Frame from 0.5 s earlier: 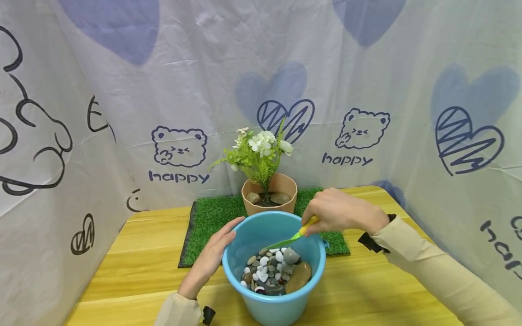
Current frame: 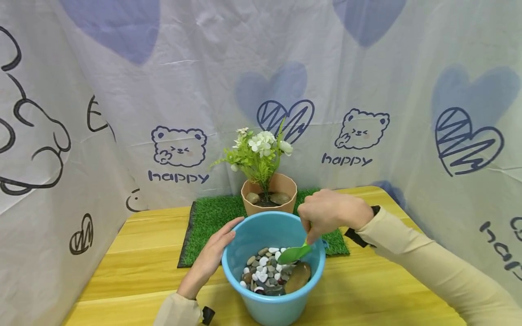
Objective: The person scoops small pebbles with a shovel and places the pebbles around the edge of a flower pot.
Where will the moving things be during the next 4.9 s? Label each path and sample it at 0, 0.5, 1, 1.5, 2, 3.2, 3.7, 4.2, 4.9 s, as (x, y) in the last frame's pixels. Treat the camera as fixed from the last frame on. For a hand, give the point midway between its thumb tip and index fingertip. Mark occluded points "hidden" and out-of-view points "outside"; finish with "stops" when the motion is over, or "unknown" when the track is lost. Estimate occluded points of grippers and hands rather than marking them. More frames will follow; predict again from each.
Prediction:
green toy shovel with yellow handle: (298, 252) (297, 255) (298, 255) (293, 252) (283, 240) (287, 255) (279, 253) (277, 250) (269, 247)
smooth gray pebble: hidden hidden hidden (282, 248) (262, 264) (262, 264) (261, 256) (259, 254) (246, 271)
right hand: (306, 240) (300, 238) (297, 240) (300, 236) (295, 229) (292, 243) (288, 241) (286, 240) (283, 238)

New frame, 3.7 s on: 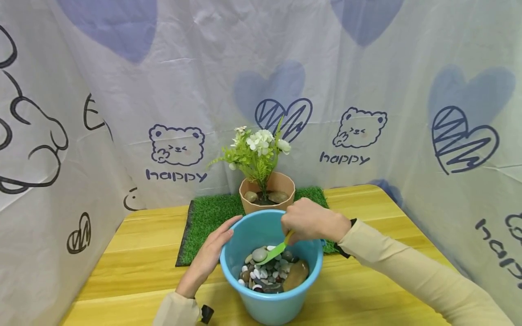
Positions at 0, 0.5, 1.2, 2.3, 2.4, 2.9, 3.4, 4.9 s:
green toy shovel with yellow handle: (277, 251) (275, 249) (267, 245) (264, 255) (264, 254) (264, 248) (268, 241) (282, 197)
smooth gray pebble: (259, 254) (257, 252) (244, 270) (244, 268) (243, 268) (241, 261) (245, 252) (259, 197)
right hand: (286, 239) (284, 238) (281, 237) (273, 242) (273, 241) (275, 236) (280, 228) (294, 195)

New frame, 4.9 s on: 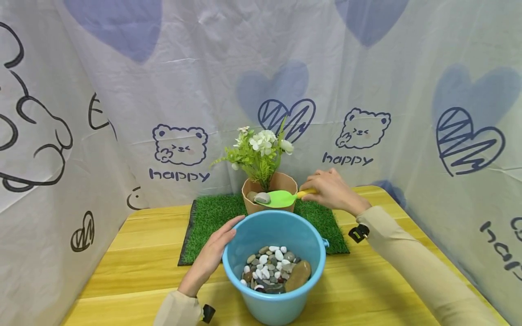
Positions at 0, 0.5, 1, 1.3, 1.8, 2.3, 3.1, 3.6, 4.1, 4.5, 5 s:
green toy shovel with yellow handle: (285, 197) (285, 190) (285, 189) (285, 191) (286, 188) (287, 182) stops
smooth gray pebble: (262, 197) (266, 191) (265, 192) (268, 199) (274, 203) (276, 204) (276, 204) hidden hidden hidden hidden
right hand: (296, 196) (295, 187) (293, 184) (291, 185) (290, 180) (292, 172) (287, 173) (285, 172) (288, 171) (290, 171) (293, 172)

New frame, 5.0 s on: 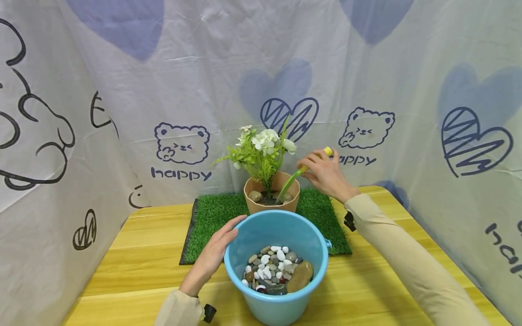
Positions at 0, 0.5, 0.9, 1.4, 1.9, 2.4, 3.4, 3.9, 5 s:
green toy shovel with yellow handle: (290, 183) (288, 186) (283, 203) (277, 226) (283, 235) (288, 236) (290, 248) (281, 258) (282, 265)
glossy beige pebble: hidden hidden (289, 268) (289, 268) (289, 268) (289, 268) (289, 268) (277, 286) (275, 288)
right hand: (296, 172) (295, 178) (290, 192) (284, 209) (287, 217) (289, 210) (284, 230) (278, 242) (282, 245)

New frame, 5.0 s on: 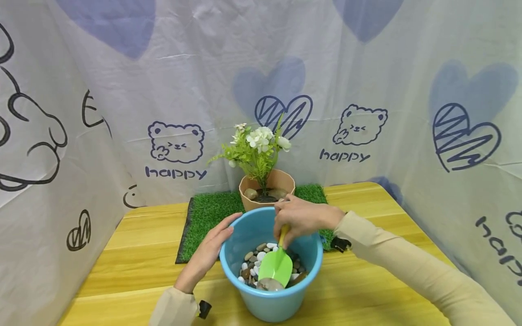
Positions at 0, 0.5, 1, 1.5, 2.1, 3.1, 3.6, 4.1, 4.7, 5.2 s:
green toy shovel with yellow handle: (277, 262) (273, 252) (270, 251) (275, 239) (280, 216) (288, 187) (285, 187) (284, 184) (282, 185) (279, 182)
glossy beige pebble: (271, 284) (262, 276) (257, 275) (260, 257) (262, 227) (268, 190) (266, 194) (258, 199) stops
right hand: (277, 242) (276, 235) (274, 233) (280, 222) (287, 204) (294, 182) (289, 182) stops

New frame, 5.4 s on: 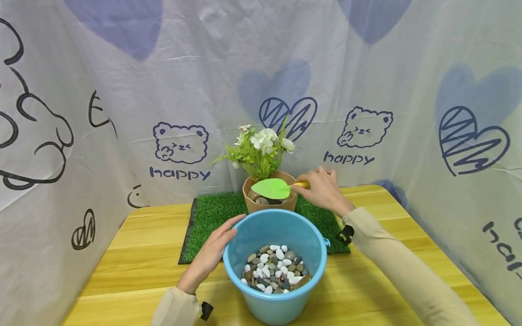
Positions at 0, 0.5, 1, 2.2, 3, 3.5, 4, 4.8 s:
green toy shovel with yellow handle: (279, 188) (272, 215) (273, 233) (270, 230) (270, 228) (270, 228) (270, 227) (285, 243)
right hand: (289, 187) (282, 207) (280, 218) (280, 217) (280, 217) (281, 217) (281, 216) (288, 226)

